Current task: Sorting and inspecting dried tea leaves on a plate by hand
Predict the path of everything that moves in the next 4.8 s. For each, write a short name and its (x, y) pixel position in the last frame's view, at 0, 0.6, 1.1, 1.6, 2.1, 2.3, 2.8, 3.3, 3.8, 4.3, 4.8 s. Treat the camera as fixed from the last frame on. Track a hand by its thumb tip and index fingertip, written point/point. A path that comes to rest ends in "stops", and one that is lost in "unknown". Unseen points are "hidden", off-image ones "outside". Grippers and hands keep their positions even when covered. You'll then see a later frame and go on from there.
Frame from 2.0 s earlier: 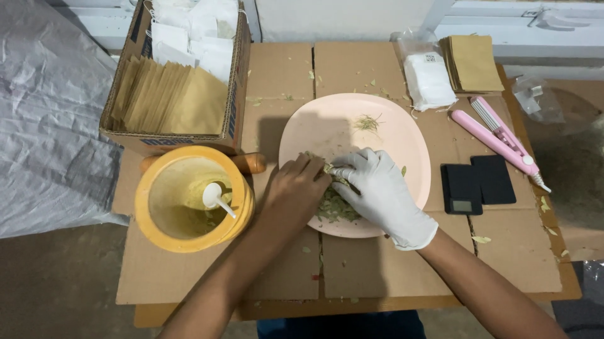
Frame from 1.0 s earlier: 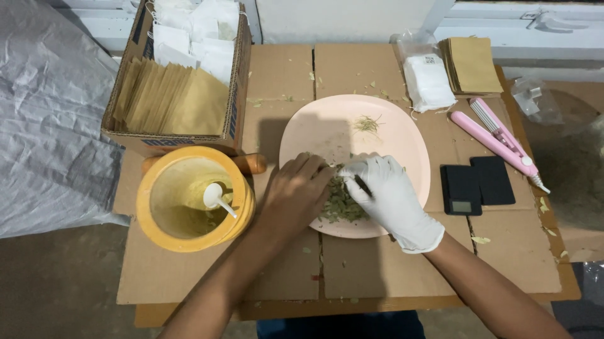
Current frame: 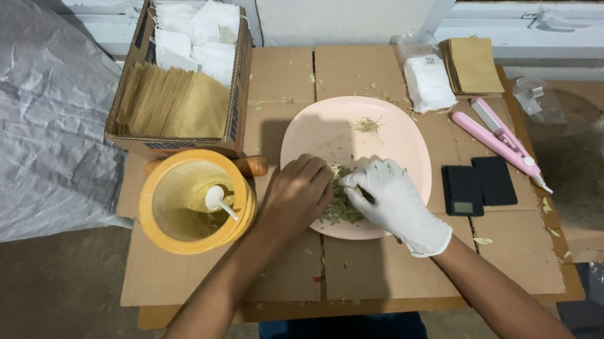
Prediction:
pile of dried green tea leaves: (342, 200) (346, 201) (343, 202) (345, 203) (345, 203) (345, 203) (345, 203) (332, 204) (329, 205) (342, 201) (339, 200)
left hand: (330, 180)/(327, 180) (335, 184)/(334, 181) (323, 169)/(324, 172) (320, 178)/(324, 181) (317, 179)/(322, 179) (317, 179)/(321, 179) (310, 172)/(313, 174) (307, 167)/(307, 174) (310, 171)/(311, 175) (333, 184)/(330, 182) (318, 171)/(317, 178)
right hand: (347, 189)/(355, 187) (347, 186)/(350, 179) (350, 175)/(357, 176) (377, 128)/(382, 125) (376, 130)/(379, 125) (380, 128)/(384, 124) (344, 168)/(343, 164) (331, 182)/(339, 181) (326, 178)/(345, 183) (344, 180)/(357, 180) (348, 183)/(355, 177)

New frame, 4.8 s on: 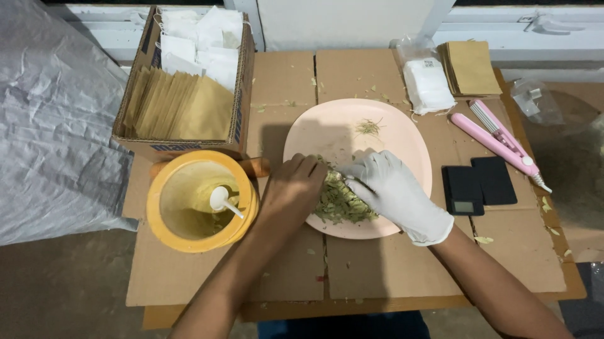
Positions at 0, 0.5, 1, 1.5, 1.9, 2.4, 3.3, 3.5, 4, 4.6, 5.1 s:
pile of dried green tea leaves: (341, 199) (344, 198) (345, 199) (344, 199) (345, 197) (346, 200) (350, 200) (351, 200) (355, 196) stops
left hand: (320, 172)/(319, 178) (328, 174)/(332, 173) (336, 180)/(336, 177) (330, 177)/(331, 173) (334, 177)/(334, 175) (337, 182)/(335, 180) (337, 178)/(334, 177) (333, 177)/(330, 178) (330, 174)/(328, 170) (333, 174)/(327, 166) (333, 170)/(327, 163)
right hand: (349, 183)/(355, 177) (342, 183)/(342, 163) (346, 186)/(343, 150) (348, 180)/(344, 166) (335, 186)/(352, 162) (344, 182)/(353, 175) (345, 179)/(347, 175) (345, 181)/(348, 177) (345, 174)/(343, 166) (375, 124)/(375, 119) (375, 126)/(377, 125)

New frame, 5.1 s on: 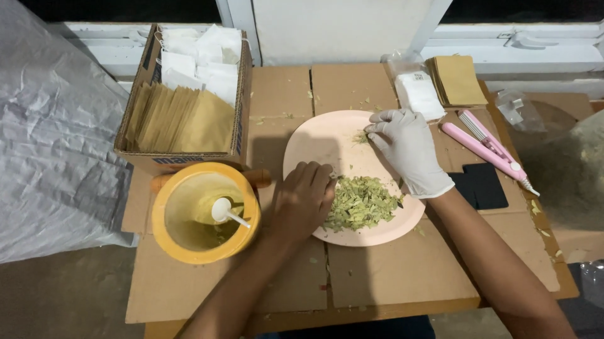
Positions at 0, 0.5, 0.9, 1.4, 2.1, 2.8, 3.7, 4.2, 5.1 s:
pile of dried green tea leaves: (360, 202) (360, 202) (345, 204) (345, 207) (348, 208) (343, 208) (351, 207) stops
left hand: (335, 180)/(328, 174) (315, 176)/(317, 174) (314, 180)/(314, 185) (315, 184)/(315, 188) (326, 179)/(327, 188) (320, 181)/(327, 182) (335, 184)/(338, 179) (337, 185)/(340, 181) (330, 179)/(333, 183)
right hand: (371, 137)/(373, 136) (383, 131)/(384, 118) (349, 187)/(352, 178) (353, 184)/(348, 178) (349, 179)/(351, 169) (347, 183)/(352, 177) (341, 179)/(338, 176) (343, 184)/(340, 171) (352, 181)/(345, 157)

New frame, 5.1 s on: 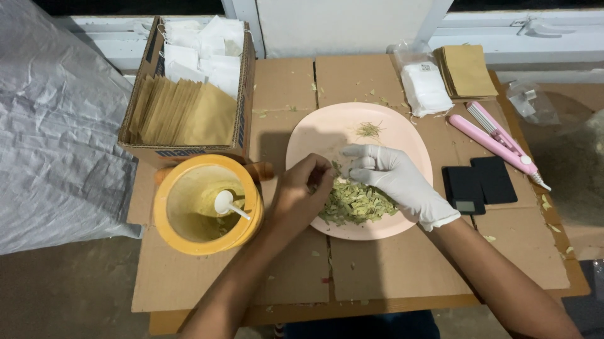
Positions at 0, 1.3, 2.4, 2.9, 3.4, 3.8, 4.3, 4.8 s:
pile of dried green tea leaves: (354, 200) (354, 200) (354, 200) (354, 200) (341, 200) stops
left hand: (330, 171)/(334, 176) (340, 182)/(340, 180) (327, 172)/(328, 167) (318, 180)/(324, 161) (322, 181)/(317, 175) (319, 181)/(320, 174) (305, 174)/(309, 182) (315, 185)/(316, 189)
right hand: (353, 174)/(347, 149) (350, 186)/(345, 174) (372, 132)/(373, 128) (384, 134)/(384, 125) (342, 176)/(343, 175) (348, 183)/(343, 185) (350, 190)/(332, 185) (342, 185)/(338, 179)

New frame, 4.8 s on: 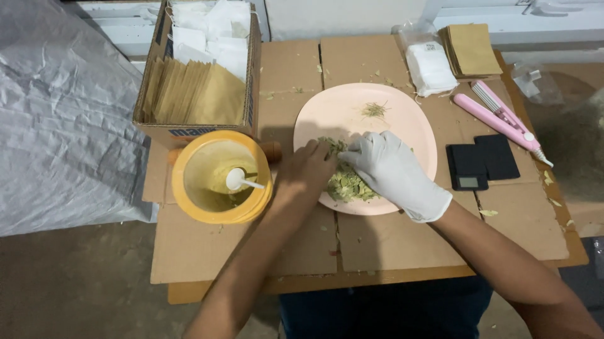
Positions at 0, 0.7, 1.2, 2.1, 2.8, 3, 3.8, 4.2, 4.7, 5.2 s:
pile of dried green tea leaves: (346, 176) (346, 175) (349, 172) (357, 167) (356, 172) (357, 174) (362, 166) stops
left hand: (324, 162)/(325, 166) (319, 165)/(321, 172) (314, 176)/(327, 165) (340, 161)/(351, 155) (342, 152)/(346, 153) (344, 156)/(345, 157) (359, 160)/(358, 155) (356, 157)/(356, 156) (359, 160)/(353, 159) (355, 156)/(351, 155)
right hand: (350, 162)/(346, 156) (350, 164)/(350, 159) (355, 161)/(359, 149) (353, 169)/(361, 156) (358, 171)/(362, 172) (357, 168)/(361, 168) (364, 157)/(369, 157) (371, 155)/(373, 149) (365, 160)/(368, 154) (367, 155)/(376, 150)

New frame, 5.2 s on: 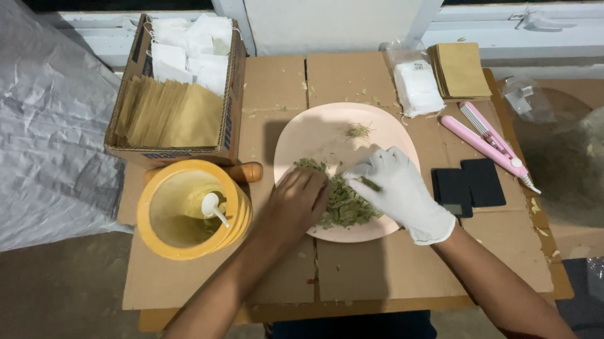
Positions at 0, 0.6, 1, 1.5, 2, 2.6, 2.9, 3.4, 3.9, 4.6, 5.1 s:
left hand: (330, 187)/(327, 185) (324, 189)/(324, 182) (325, 189)/(324, 177) (317, 189)/(324, 181) (314, 183)/(322, 177) (307, 177)/(316, 176) (312, 179)/(319, 178) (335, 189)/(337, 186) (330, 188)/(333, 187) (331, 191)/(332, 189) (326, 188)/(329, 186)
right hand: (347, 181)/(356, 175) (373, 147)/(378, 142) (370, 134)/(374, 130) (358, 183)/(363, 179) (360, 184)/(369, 177) (348, 190)/(356, 185) (350, 188)/(360, 186) (345, 188)/(351, 188) (340, 185)/(342, 185) (336, 191)/(341, 180) (341, 188)/(344, 182)

